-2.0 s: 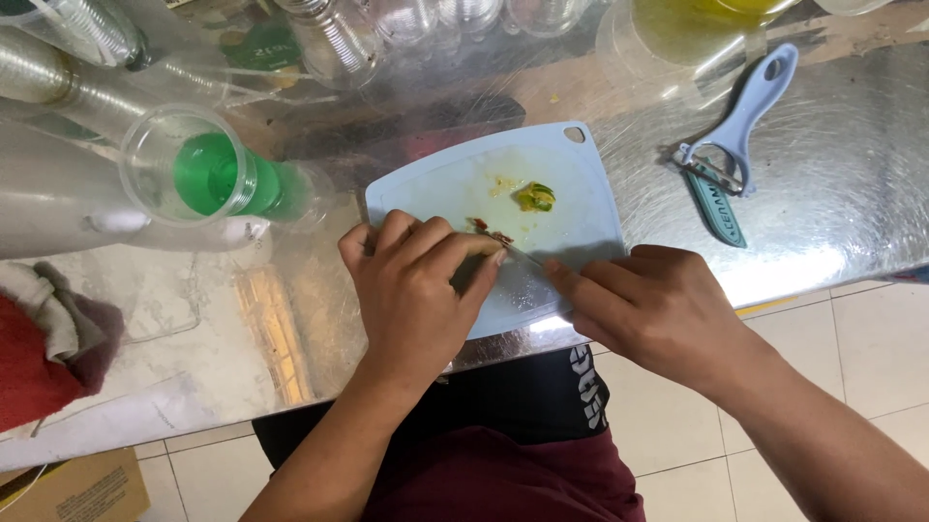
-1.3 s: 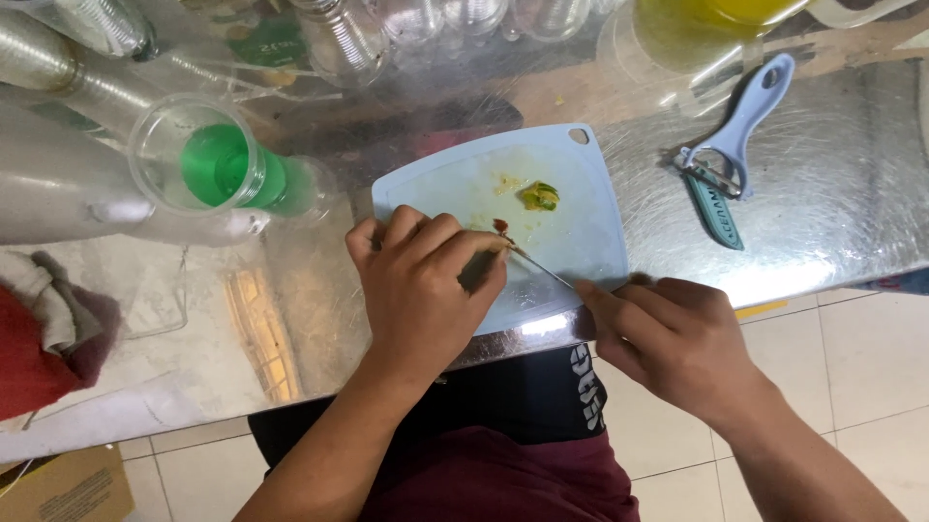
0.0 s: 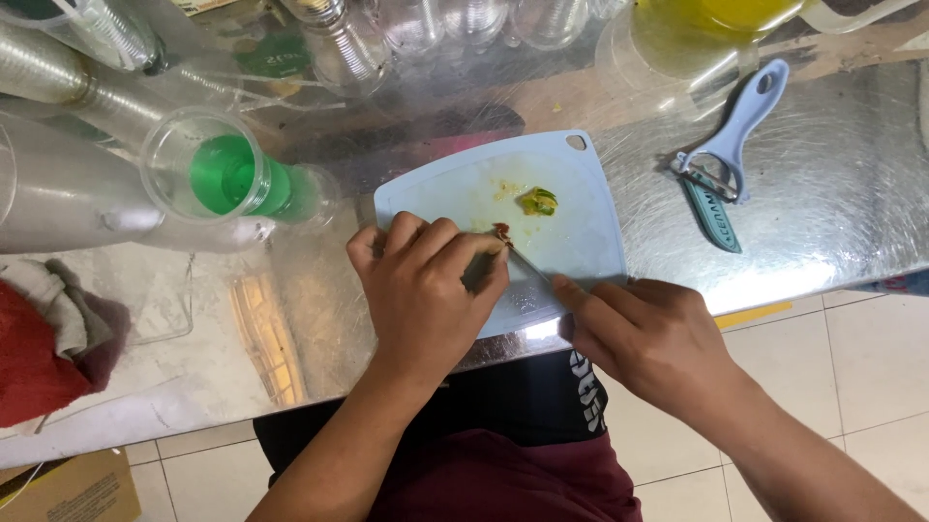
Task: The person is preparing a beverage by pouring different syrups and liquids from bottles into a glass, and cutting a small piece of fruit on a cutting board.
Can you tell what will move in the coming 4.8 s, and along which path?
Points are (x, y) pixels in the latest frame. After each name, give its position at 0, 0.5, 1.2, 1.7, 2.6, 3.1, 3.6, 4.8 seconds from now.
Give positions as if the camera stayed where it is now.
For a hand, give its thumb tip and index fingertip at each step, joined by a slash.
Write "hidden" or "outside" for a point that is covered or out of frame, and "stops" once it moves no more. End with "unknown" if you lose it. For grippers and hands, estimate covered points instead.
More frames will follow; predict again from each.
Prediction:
paring knife with teal handle: (549, 280) (564, 282) (557, 285) (553, 282) (557, 295) (560, 291) (582, 280) (599, 294)
small dark red fruit piece: (504, 241) (510, 241) (504, 241) (502, 240) (507, 242) (502, 241) (524, 225) (506, 233)
left hand: (501, 237)/(493, 256) (500, 237)/(491, 256) (500, 241)/(492, 257) (501, 241)/(489, 262) (499, 240)/(490, 256) (498, 245)/(489, 255) (498, 246)/(483, 252) (471, 237)/(477, 212)
right hand: (562, 318)/(557, 285) (572, 318)/(582, 290) (562, 314)/(565, 286) (559, 318)/(560, 283) (580, 326)/(569, 301) (566, 318)/(568, 290) (592, 305)/(588, 274) (627, 310)/(607, 276)

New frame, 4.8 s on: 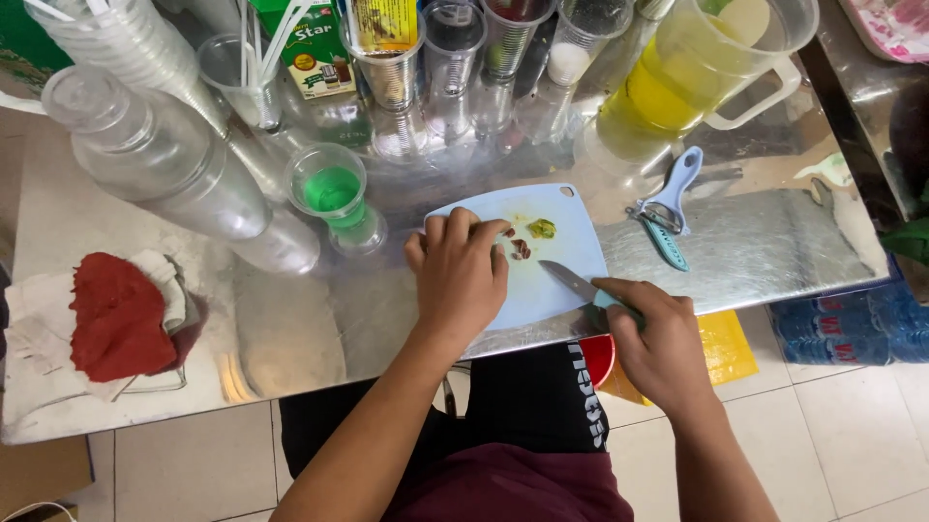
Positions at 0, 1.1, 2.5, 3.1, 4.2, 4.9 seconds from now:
paring knife with teal handle: (592, 293) (572, 253) (439, 177) (376, 164) (591, 265) (585, 249)
small dark red fruit piece: (521, 249) (522, 247) (375, 175) (330, 196) stops
left hand: (496, 251)/(500, 234) (514, 245)/(514, 241) (386, 307)/(384, 285) (386, 316)/(387, 292) (412, 313)/(413, 296) (522, 266)/(509, 239)
right hand: (614, 302)/(597, 280) (586, 260)/(579, 242) (451, 182)/(440, 157) (388, 163)/(382, 161) (607, 280)/(603, 254) (600, 256)/(597, 238)

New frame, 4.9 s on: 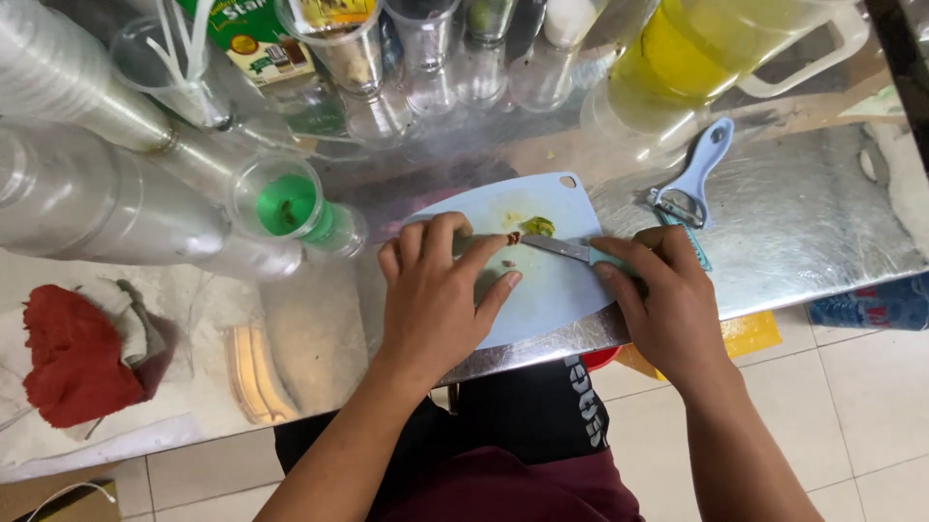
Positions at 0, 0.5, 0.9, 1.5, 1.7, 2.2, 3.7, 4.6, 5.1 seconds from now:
paring knife with teal handle: (586, 254) (607, 252) (618, 260) (610, 331) (557, 369) (511, 389) (491, 375) (488, 378) (451, 365)
small dark red fruit piece: (512, 238) (513, 239) (518, 237) (479, 290) (466, 309) (468, 307) (468, 309) (465, 306) (443, 267)
left hand: (513, 280)/(498, 247) (514, 285)/(502, 253) (504, 240)/(504, 234) (469, 312)/(462, 304) (462, 309)/(458, 297) (464, 350)/(462, 318) (461, 348)/(462, 312) (460, 351)/(457, 315) (413, 343)/(401, 314)
right hand: (604, 262)/(601, 240) (619, 266)/(616, 244) (626, 273)/(627, 251) (615, 340)/(623, 296) (580, 389)/(573, 340) (520, 404)/(522, 355) (497, 395)/(501, 346) (503, 402)/(501, 353) (498, 382)/(494, 322)

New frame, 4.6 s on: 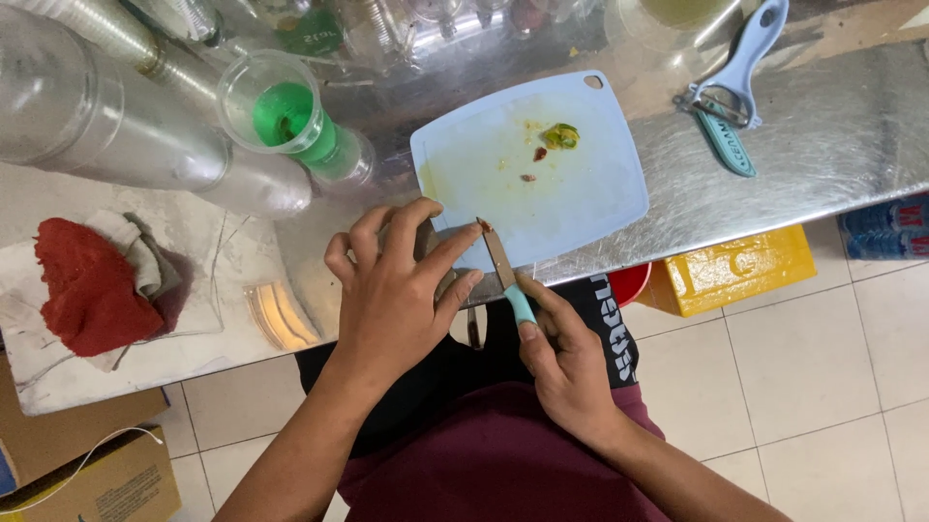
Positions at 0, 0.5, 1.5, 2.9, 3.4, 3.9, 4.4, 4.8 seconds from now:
paring knife with teal handle: (511, 287) (497, 250) (398, 188) (616, 190) stops
clear plastic cup of green drink: (280, 110) (280, 110) (280, 110) (298, 107) (388, 49) (389, 81) (405, 79) (431, 91)
small dark red fruit piece: (483, 225) (456, 172) (249, 126) hidden hidden hidden hidden hidden
left hand: (479, 270)/(475, 233) (429, 260)/(415, 231) (361, 272)/(338, 241) (357, 117)/(257, 72) (438, 87)/outside (422, 134)/outside (438, 129)/outside (447, 145)/(413, 10)
right hand: (526, 324)/(523, 276) (521, 294)/(515, 235) (398, 192)/(369, 141) (652, 202)/(668, 161) (678, 220)/(696, 180) (621, 162)/(629, 126) (492, 149)/(524, 37) (383, 143)/outside

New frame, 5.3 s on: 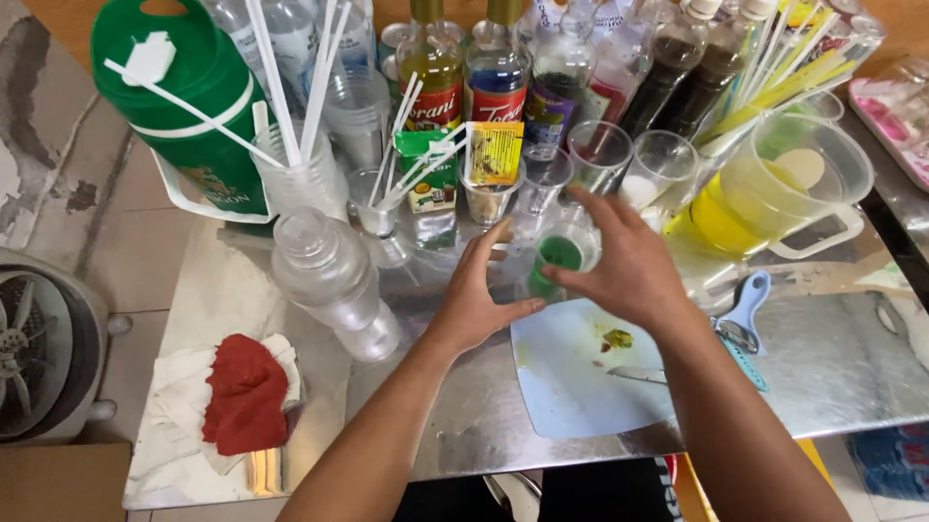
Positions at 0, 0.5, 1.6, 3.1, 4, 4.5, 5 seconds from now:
clear plastic cup of green drink: (562, 255) (558, 255) (558, 255) outside (817, 139) (801, 128) (794, 119)
white drinking straw: hidden hidden (523, 123) outside (875, 81) (838, 89) (852, 87)
left hand: (545, 308)/(505, 220) (546, 306)/(516, 231) (531, 292)/(514, 229) (531, 296)/(515, 239) (521, 302)/(502, 238) stops
right hand: (543, 276)/(571, 187) (594, 228)/(606, 185) (591, 92)/(600, 79) outside (800, 144)/(844, 100) (793, 144)/(854, 115) (767, 141)/(832, 111)

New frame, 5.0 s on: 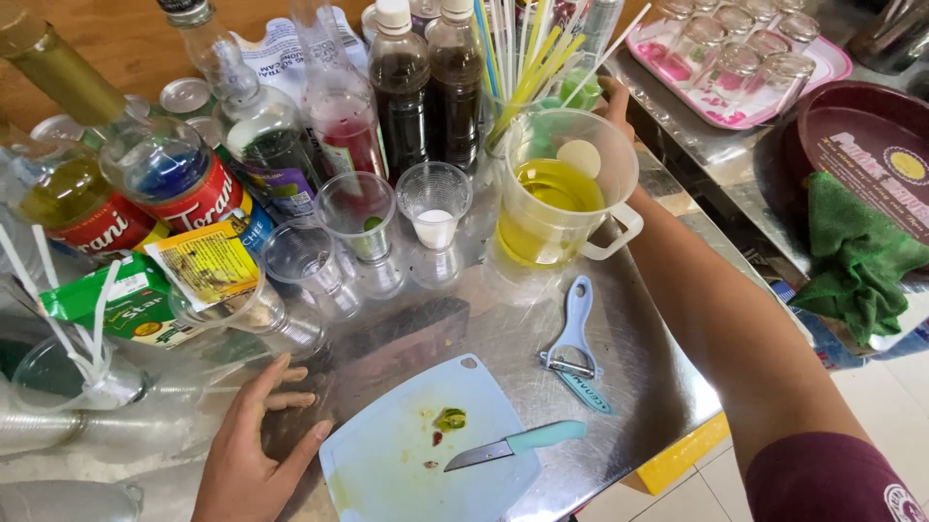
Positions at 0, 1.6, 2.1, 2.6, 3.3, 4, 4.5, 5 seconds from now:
clear plastic cup of green drink: (575, 96) (595, 95) hidden hidden hidden hidden hidden hidden
clear plastic cocktail shaker: outside outside outside outside (55, 512) outside stops
glass bottle of red syrup: (344, 123) (344, 123) (344, 123) (344, 123) (344, 123) (344, 123) (343, 92) (253, 190)
white drinking straw: (607, 55) (611, 62) hidden hidden hidden (604, 77) stops
left hand: (322, 423)/(285, 349) (323, 428)/(311, 363) (328, 432)/(323, 375) (339, 431)/(329, 375) (352, 437)/(343, 379) (316, 458)/(312, 398) (330, 450)/(323, 388) (309, 521)/(191, 412)
right hand: (551, 129)/(602, 81) (605, 124)/(612, 87) (417, 220)/(395, 177) outside outside (99, 140)/(42, 86) outside unknown

